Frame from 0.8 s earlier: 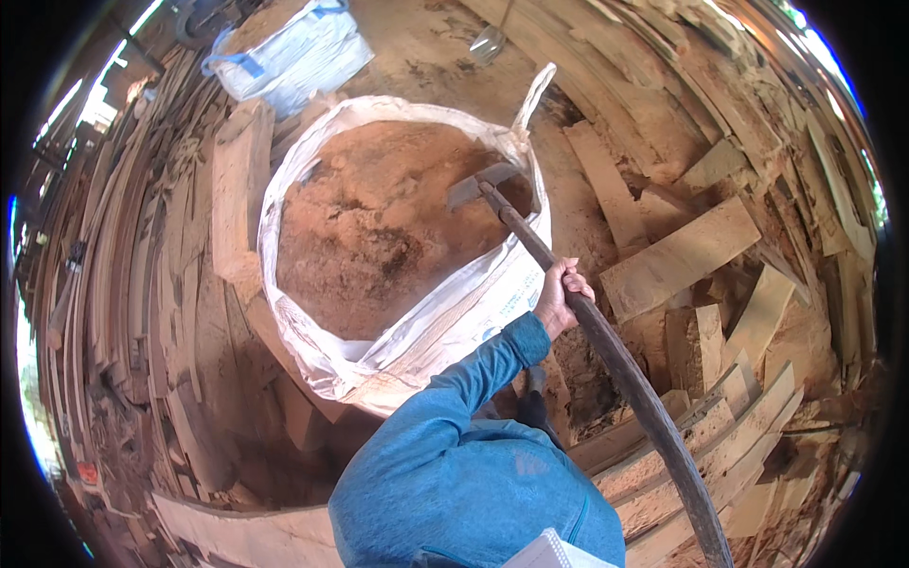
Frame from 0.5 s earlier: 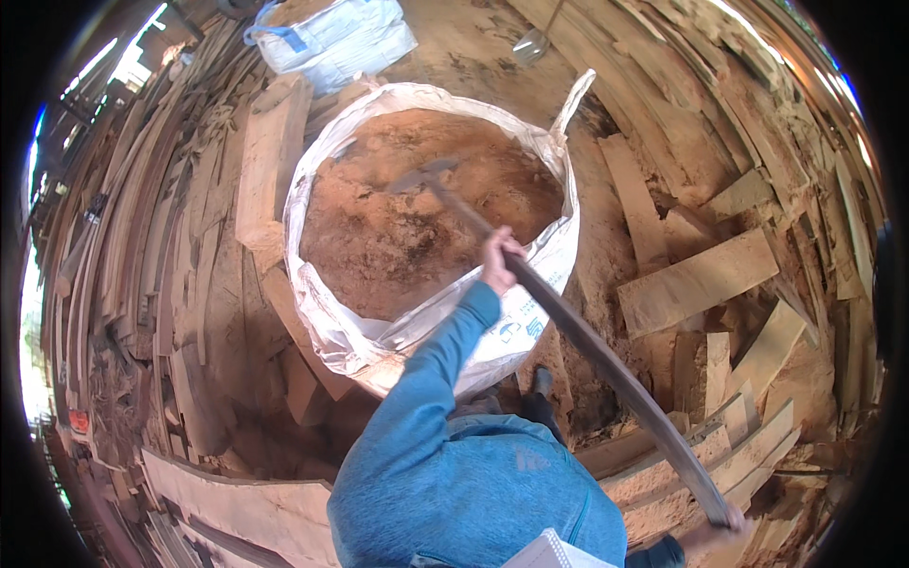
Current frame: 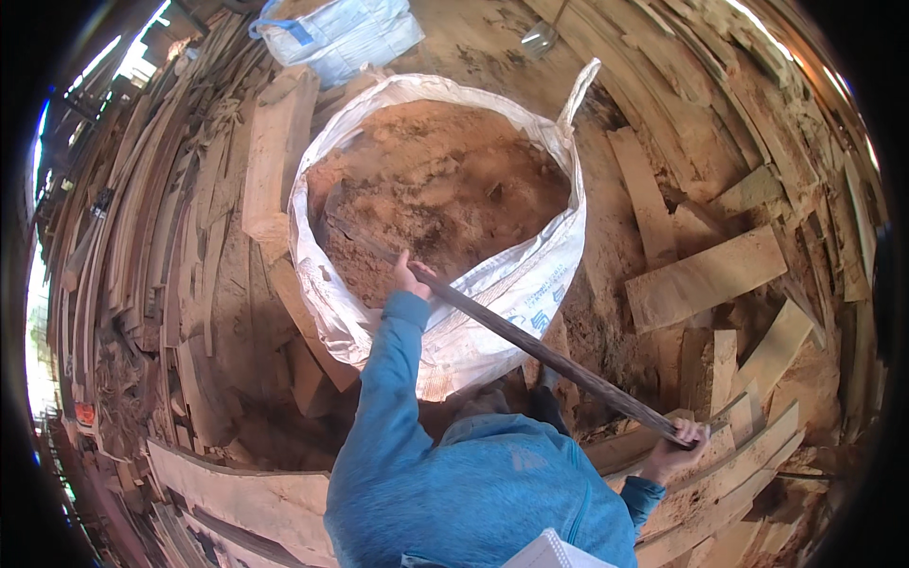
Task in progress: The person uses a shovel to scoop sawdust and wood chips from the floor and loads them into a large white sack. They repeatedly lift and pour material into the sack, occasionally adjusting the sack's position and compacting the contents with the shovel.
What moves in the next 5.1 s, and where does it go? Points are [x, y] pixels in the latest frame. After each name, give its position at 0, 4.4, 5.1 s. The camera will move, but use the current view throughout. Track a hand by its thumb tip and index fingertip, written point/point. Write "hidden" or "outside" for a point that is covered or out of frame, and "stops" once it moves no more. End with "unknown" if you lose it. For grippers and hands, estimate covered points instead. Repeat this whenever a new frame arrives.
long wooden-handled hoe: [490, 321] hidden [622, 360]
large white bulk sack of sawdust with white loops: [436, 231] [419, 276] [433, 244]
left hand: [405, 250]/[410, 263] [386, 380]/[383, 374] [557, 349]/[559, 321]

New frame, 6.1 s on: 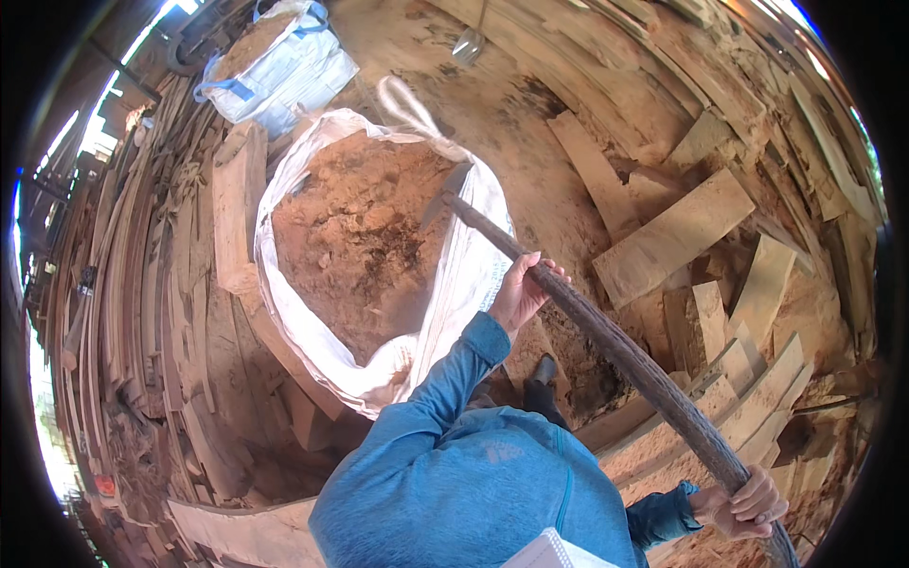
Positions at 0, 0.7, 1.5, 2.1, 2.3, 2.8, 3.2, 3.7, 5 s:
long wooden-handled hoe: [575, 305] [519, 317] [477, 376] [466, 346] [492, 367] [545, 340] [548, 376] [528, 392] [654, 450]
left hand: [534, 253]/[542, 261] [498, 290]/[517, 297] [418, 328]/[413, 339] [415, 322]/[413, 334] [441, 338]/[439, 344] [511, 274]/[501, 285] [509, 309]/[499, 321] [480, 325]/[468, 329] [646, 356]/[640, 358]
right hand: [769, 524]/[758, 518] [784, 518]/[771, 516] [751, 419]/[740, 432] [780, 279]/[774, 295] [775, 354]/[767, 368] [777, 507]/[767, 515] [774, 564]/[770, 563] [680, 480]/[671, 484] outside

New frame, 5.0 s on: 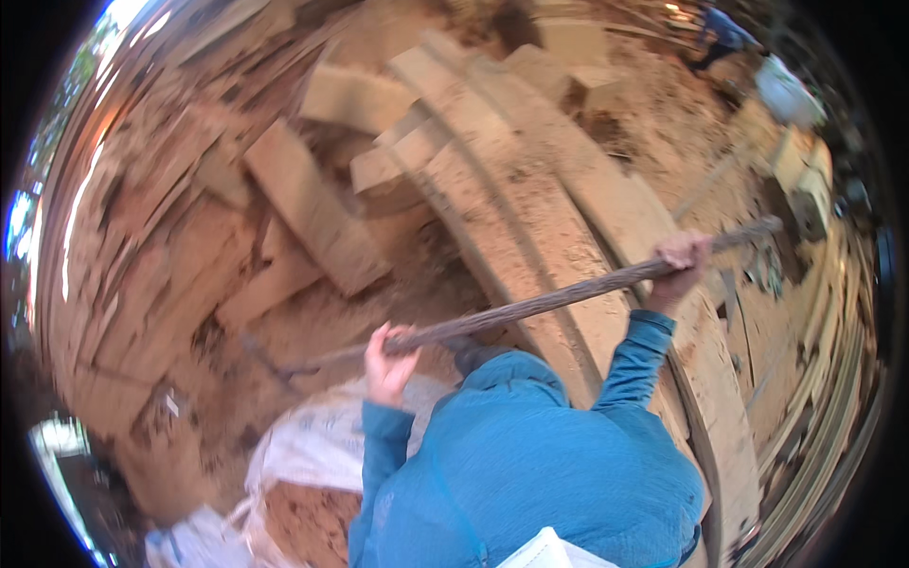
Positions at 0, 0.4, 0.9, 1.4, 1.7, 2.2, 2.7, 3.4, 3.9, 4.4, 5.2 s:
long wooden-handled hoe: [476, 322] [432, 287] [330, 240] [358, 270] [366, 281] [316, 262] [273, 308] outside outside outside outside
large white bulk sack of sawdust with white loops: [334, 476] [334, 476] [334, 476] [334, 476] [367, 524] [383, 509] stops
left hand: [384, 326]/[386, 335] [385, 311]/[400, 308] [355, 411]/[355, 402] [488, 469]/[490, 465] [420, 475]/[410, 491] [420, 439]/[413, 443] [516, 440]/[515, 440] [615, 493]/[635, 496] [614, 489]/[633, 491] [614, 490]/[631, 492] [614, 481]/[630, 481]
right hand: [707, 238]/[697, 253] [597, 127]/[591, 145] [308, 221]/[321, 212] [332, 269]/[342, 261] [339, 285]/[345, 277] [308, 305]/[322, 294] [186, 306]/[205, 297] outside unknown

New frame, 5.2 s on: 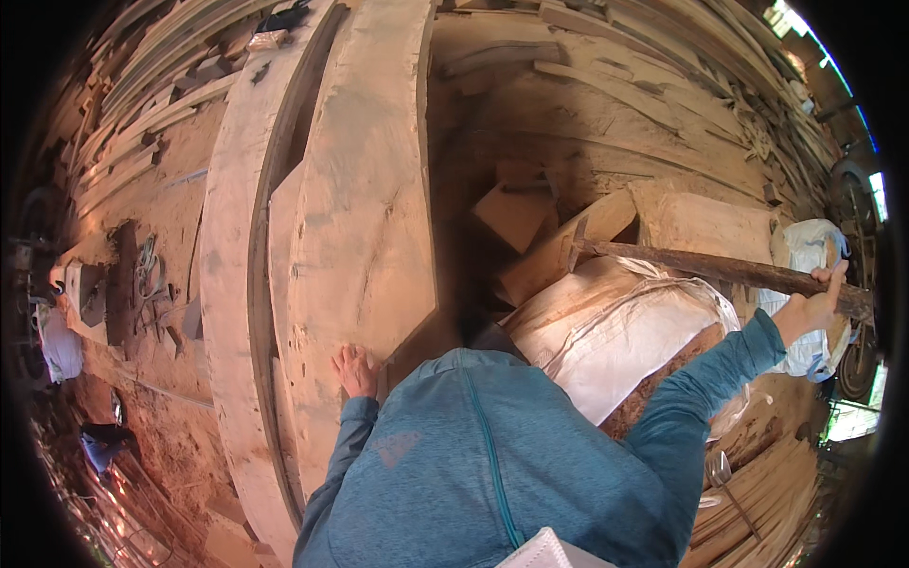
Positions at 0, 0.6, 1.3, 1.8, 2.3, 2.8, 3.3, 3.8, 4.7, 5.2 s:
long wooden-handled hoe: [696, 264] [677, 183] [694, 186] [707, 204] [695, 125] [699, 94] outside outside outside outside
left hand: [378, 368]/[360, 350] [378, 377]/[360, 359] [370, 366]/[360, 363] [409, 146]/[394, 143] [415, 42]/[397, 34] [416, 54]/[403, 52] [419, 41]/[404, 38] [438, 15]/[417, 13] [435, 3]/[419, 14] outside/[420, 1]
right hand: [840, 262]/[835, 273] [793, 115]/[797, 129] [804, 139]/[806, 152] [824, 198]/[823, 207] [763, 100]/[767, 110] [728, 77]/[731, 84] outside outside outside outside

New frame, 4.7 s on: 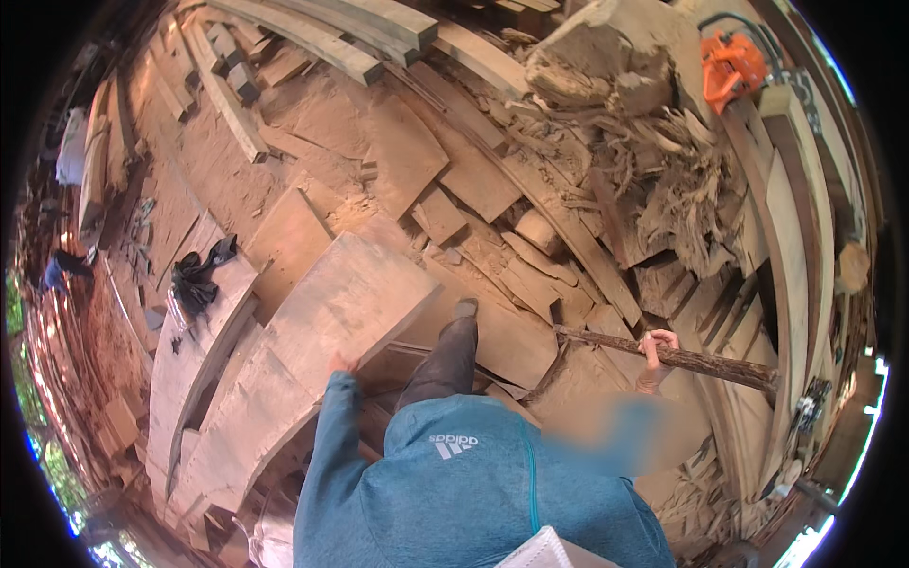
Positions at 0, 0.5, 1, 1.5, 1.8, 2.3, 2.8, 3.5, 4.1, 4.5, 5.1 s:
long wooden-handled hoe: [653, 351] [608, 250] [582, 118] [529, 78] [407, 34] [268, 5] [229, 21] [159, 109] [126, 145] [104, 180] [93, 244]
left hand: [360, 359]/[339, 351] [372, 320]/[361, 322] [400, 303]/[393, 318] [363, 271]/[350, 290] [287, 144]/[279, 150] outside [201, 2]/[198, 5] [125, 102]/[123, 107] [96, 151]/[96, 154] [76, 199]/[81, 200] [75, 272]/[80, 272]
right hand: [649, 334]/[655, 334] [602, 231]/[605, 230] [563, 140]/[563, 141] [507, 97]/[507, 98] [400, 59]/[400, 60] [299, 22]/[302, 22] [252, 36]/[259, 36] [177, 118]/[181, 112] [144, 147]/[145, 142] [121, 175]/[122, 171] [104, 235]/[107, 230]

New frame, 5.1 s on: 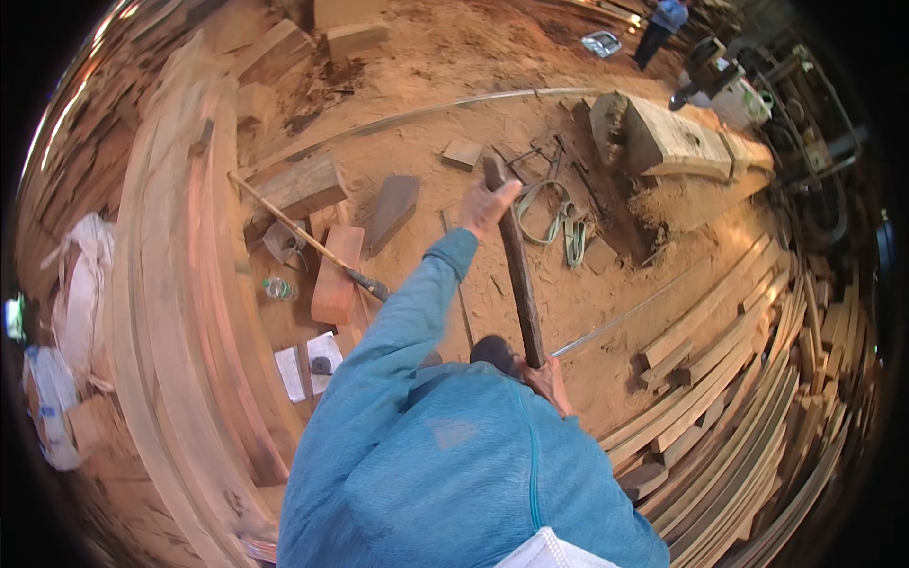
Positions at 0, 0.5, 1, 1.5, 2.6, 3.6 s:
long wooden-handled hoe: [528, 324] [538, 219] [559, 151] [472, 72] outside outside
left hand: [519, 187]/[510, 194] [504, 119]/[495, 128] [576, 108]/[566, 87] [468, 13]/[454, 5] outside outside
right hand: [520, 362]/[526, 367] [544, 270]/[546, 267] [546, 186]/[540, 174] [476, 120]/[466, 115] [389, 27]/[382, 27] [435, 81]/[436, 84]

